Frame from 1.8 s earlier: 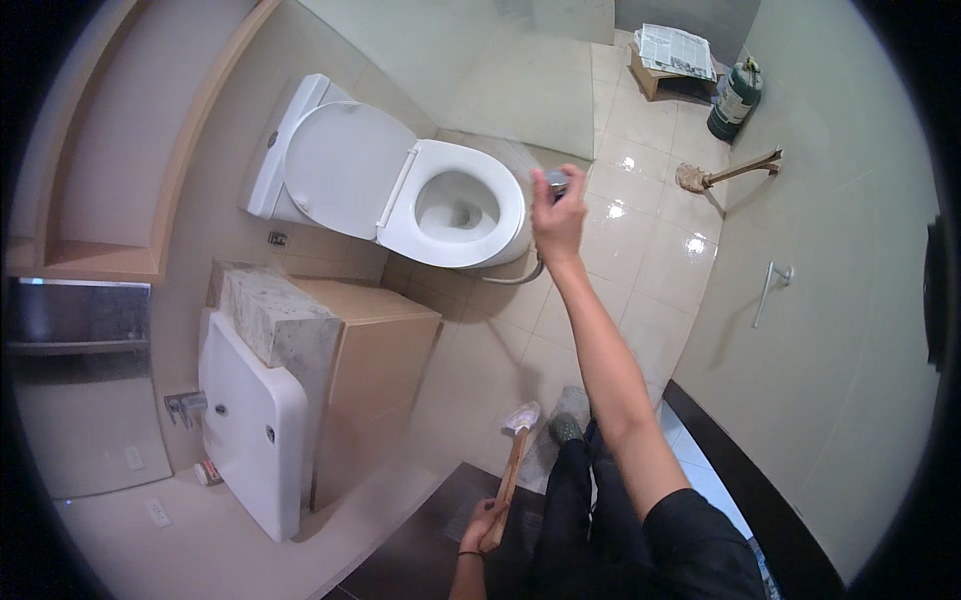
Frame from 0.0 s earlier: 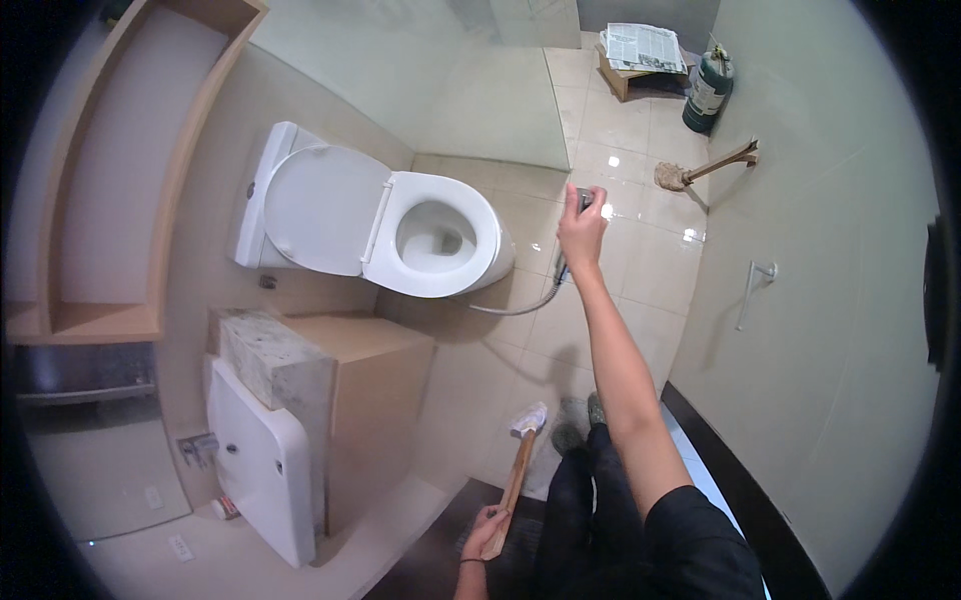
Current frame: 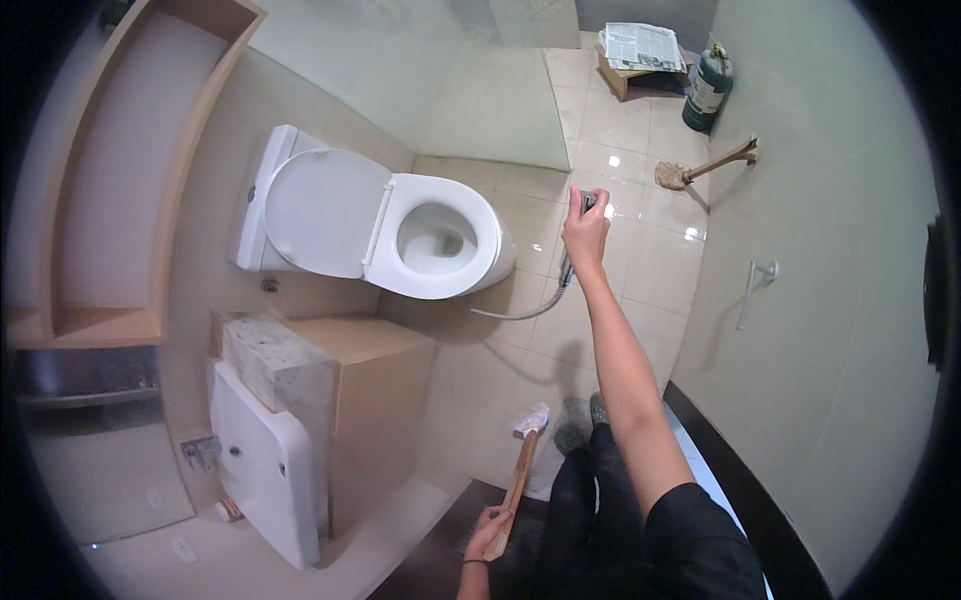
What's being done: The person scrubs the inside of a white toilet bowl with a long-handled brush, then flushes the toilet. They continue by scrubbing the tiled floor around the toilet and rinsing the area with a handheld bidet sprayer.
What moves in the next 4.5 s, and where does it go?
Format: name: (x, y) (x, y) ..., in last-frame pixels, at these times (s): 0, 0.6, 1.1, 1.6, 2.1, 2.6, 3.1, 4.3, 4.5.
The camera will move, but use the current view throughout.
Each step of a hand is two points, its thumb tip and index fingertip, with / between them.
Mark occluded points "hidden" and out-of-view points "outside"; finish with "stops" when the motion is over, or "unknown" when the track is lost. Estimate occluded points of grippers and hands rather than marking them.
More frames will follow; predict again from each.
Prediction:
handheld bidet sprayer: (586, 207) (569, 211) (564, 197) (601, 254) (545, 351) (529, 336) (572, 361) hidden hidden
wooden-handled brush with white head: (518, 478) (514, 477) (518, 476) (517, 485) (514, 503) (510, 510) (514, 510) (563, 402) (572, 402)
left hand: (512, 511)/(505, 509) (509, 511)/(500, 509) (518, 509)/(509, 508) (524, 517)/(518, 515) (522, 532)/(517, 531) (518, 538)/(513, 535) (517, 534)/(514, 533) (565, 443)/(537, 423) (561, 437)/(544, 420)
right hand: (573, 191)/(588, 197) (553, 199)/(577, 195) (545, 182)/(573, 183) (587, 227)/(610, 230) (535, 327)/(554, 330) (508, 324)/(528, 318) (563, 343)/(586, 336) (557, 419)/(562, 410) (566, 414)/(568, 409)

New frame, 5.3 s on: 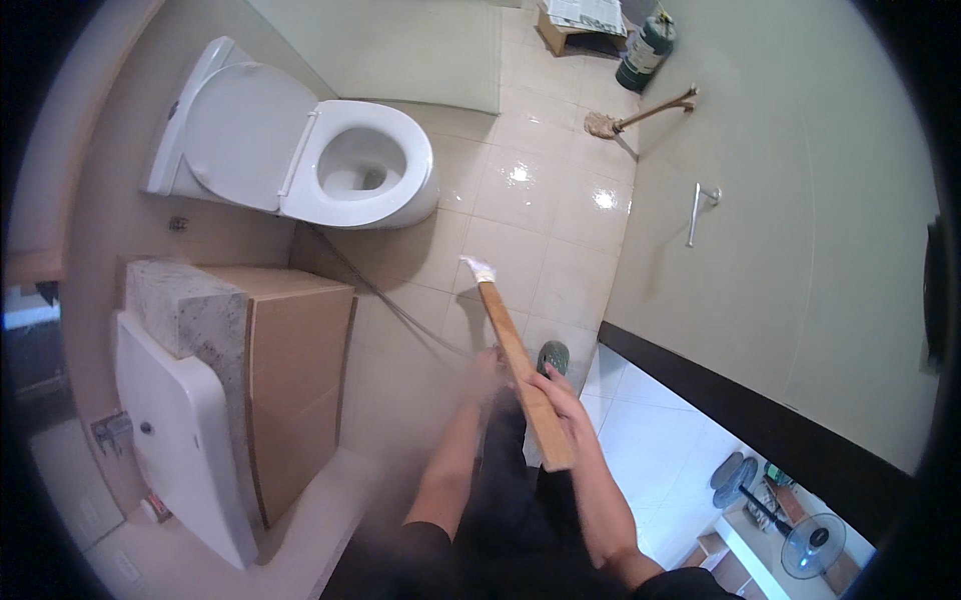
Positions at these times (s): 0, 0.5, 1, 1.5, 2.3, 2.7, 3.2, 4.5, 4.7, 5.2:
handheld bidet sprayer: hidden (423, 324) (443, 273) (416, 266) (524, 238) (553, 179) (573, 125) (487, 147) stops
wooden-handled brush with white head: (515, 357) (595, 362) (458, 368) (499, 344) (508, 372) (615, 276) (611, 200) (551, 129) (548, 132) (547, 136)
left hand: (504, 371)/(500, 357) (417, 341)/(407, 335) (438, 292)/(421, 286) (414, 284)/(397, 282) (528, 252)/(499, 243) (560, 190)/(533, 187) (579, 131)/(557, 137) (511, 149)/(499, 149) (508, 153)/(495, 153) (503, 160)/(491, 158)
right hand: (528, 377)/(532, 366) (589, 381)/(593, 363) (455, 387)/(463, 368) (479, 371)/(503, 349) (501, 388)/(507, 359) (603, 310)/(619, 287) (604, 235)/(618, 217) (638, 133)/(646, 148) (663, 108)/(663, 119) (684, 105)/(674, 114)

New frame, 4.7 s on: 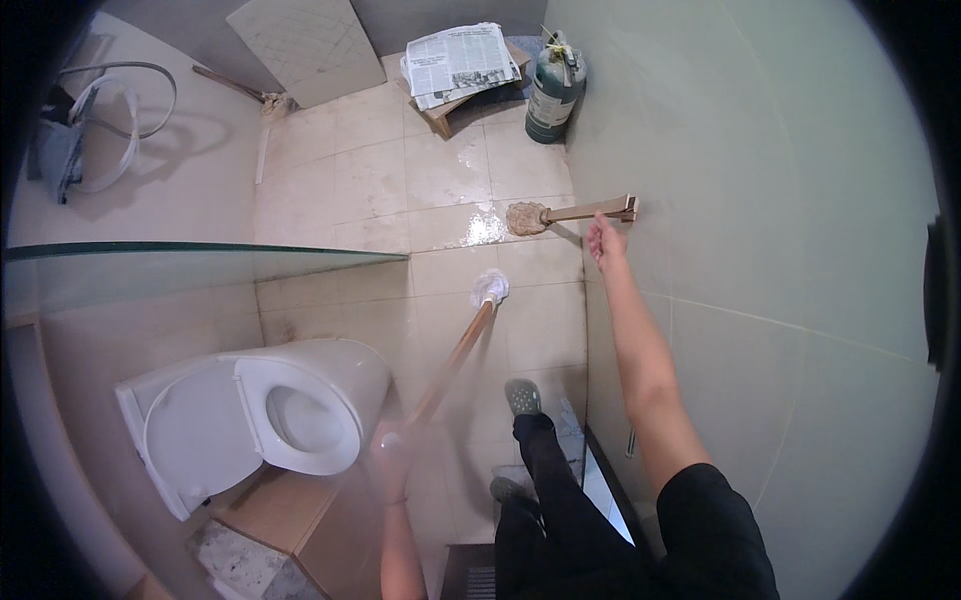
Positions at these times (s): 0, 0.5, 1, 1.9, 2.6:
handheld bidet sprayer: (390, 442) (394, 443) (398, 444) (394, 431) (380, 411)
wooden-handled brush with white head: (452, 361) (452, 362) (448, 370) (446, 366) (431, 365)
wooden-handled mop with brown head: (574, 213) (581, 209) (602, 270) (601, 298) (570, 302)
left hand: (416, 430)/(405, 430) (415, 436)/(404, 434) (419, 432)/(408, 433) (416, 425)/(406, 424) (401, 405)/(388, 406)
right hand: (594, 211)/(597, 221) (621, 194)/(611, 207) (635, 281)/(629, 281) (635, 304)/(630, 308) (591, 309)/(598, 302)

